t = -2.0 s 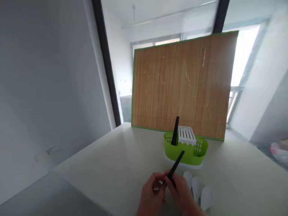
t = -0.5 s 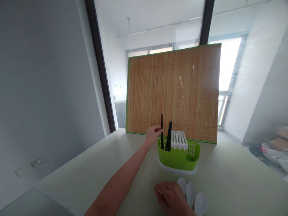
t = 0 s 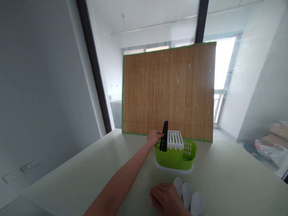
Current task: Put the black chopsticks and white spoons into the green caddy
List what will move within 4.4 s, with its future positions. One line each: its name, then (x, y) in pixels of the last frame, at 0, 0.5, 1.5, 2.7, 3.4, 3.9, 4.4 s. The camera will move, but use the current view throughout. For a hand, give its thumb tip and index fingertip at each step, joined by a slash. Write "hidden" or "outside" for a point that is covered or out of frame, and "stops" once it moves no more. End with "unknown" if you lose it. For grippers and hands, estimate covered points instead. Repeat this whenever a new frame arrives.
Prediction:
white spoon: (178, 185) (178, 185) (168, 195) (151, 131) (159, 142) stops
white spoon: (187, 196) (187, 196) (187, 196) (187, 196) (187, 196) (187, 196) (177, 214)
left hand: (165, 134)/(161, 134) (160, 133)/(158, 130) (172, 173)/(170, 177) (147, 125)/(146, 124) (156, 138)/(154, 132) (167, 170)/(170, 177) (183, 172)/(188, 180)
right hand: (153, 195)/(154, 199) (154, 194)/(153, 197) (161, 188)/(158, 185) (160, 186)/(156, 180) (161, 186)/(157, 185) (171, 174)/(170, 178) (171, 179)/(169, 180)

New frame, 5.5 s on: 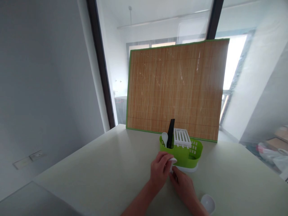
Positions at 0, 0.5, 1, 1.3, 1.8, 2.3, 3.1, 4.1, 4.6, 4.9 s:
white spoon: (172, 164) (162, 130) (163, 138) (163, 138) (163, 138) (163, 138) (163, 138) (163, 138) (163, 138) hidden
white spoon: (208, 205) (208, 205) (208, 205) (208, 205) (208, 205) (201, 204) (175, 168) (170, 165) (156, 128) (162, 134)
left hand: (170, 161)/(173, 158) (160, 126)/(161, 125) (160, 134)/(160, 128) (166, 156)/(168, 153) (175, 179)/(179, 174) (176, 181)/(179, 176) (178, 177)/(178, 178) (171, 166)/(172, 165) (152, 126)/(152, 125) (160, 131)/(159, 130)
right hand: (171, 174)/(171, 173) (171, 176)/(168, 166) (170, 177)/(166, 170) (172, 176)/(168, 173) (189, 170)/(187, 169) (206, 196)/(203, 187) (181, 169)/(178, 162) (174, 179)/(173, 179) (174, 179)/(171, 176) (173, 181)/(169, 180)

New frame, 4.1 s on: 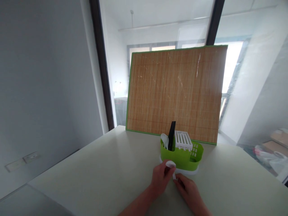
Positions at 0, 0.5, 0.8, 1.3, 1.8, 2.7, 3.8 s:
green utensil caddy: (181, 155) (181, 155) (181, 155) (181, 155) (181, 155) (181, 153) (229, 149)
white spoon: (172, 167) (158, 130) (163, 136) (165, 142) (165, 142) hidden hidden
left hand: (173, 168)/(173, 168) (154, 128)/(154, 127) (161, 133)/(161, 132) (165, 150)/(165, 149) (173, 176)/(171, 180) (173, 178)/(173, 181) (175, 178)/(171, 184)
right hand: (176, 181)/(174, 182) (175, 182)/(172, 178) (175, 184)/(171, 183) (174, 185)/(170, 184) (174, 185)/(173, 189) (171, 154)/(167, 148) (224, 147)/(224, 149)

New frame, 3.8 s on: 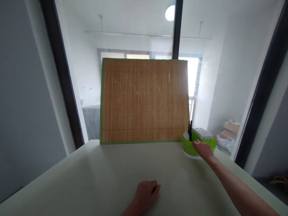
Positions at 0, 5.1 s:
green utensil caddy: (199, 144) (177, 155)
right hand: (195, 143)/(196, 145) (164, 150)/(163, 151)

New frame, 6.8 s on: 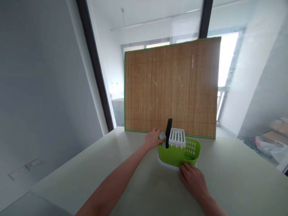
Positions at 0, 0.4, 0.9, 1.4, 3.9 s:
bundle of black chopsticks: (168, 133) (168, 133) (168, 133) (168, 133) (101, 148)
bunch of white spoons: (162, 137) (166, 137) (161, 126) (111, 166) (93, 179)
left hand: (165, 139)/(161, 133) (169, 138)/(168, 134) (157, 117)/(157, 115) (121, 152)/(124, 150) (118, 128)/(117, 132)
right hand: (183, 169)/(182, 172) (180, 170)/(180, 173) (181, 171)/(180, 175) (180, 173)/(179, 176) (180, 176)/(178, 177)

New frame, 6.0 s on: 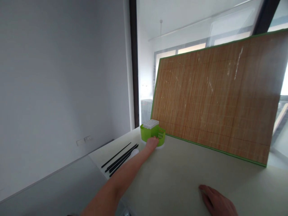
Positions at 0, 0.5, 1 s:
green utensil caddy: (153, 134) (146, 133) (139, 131)

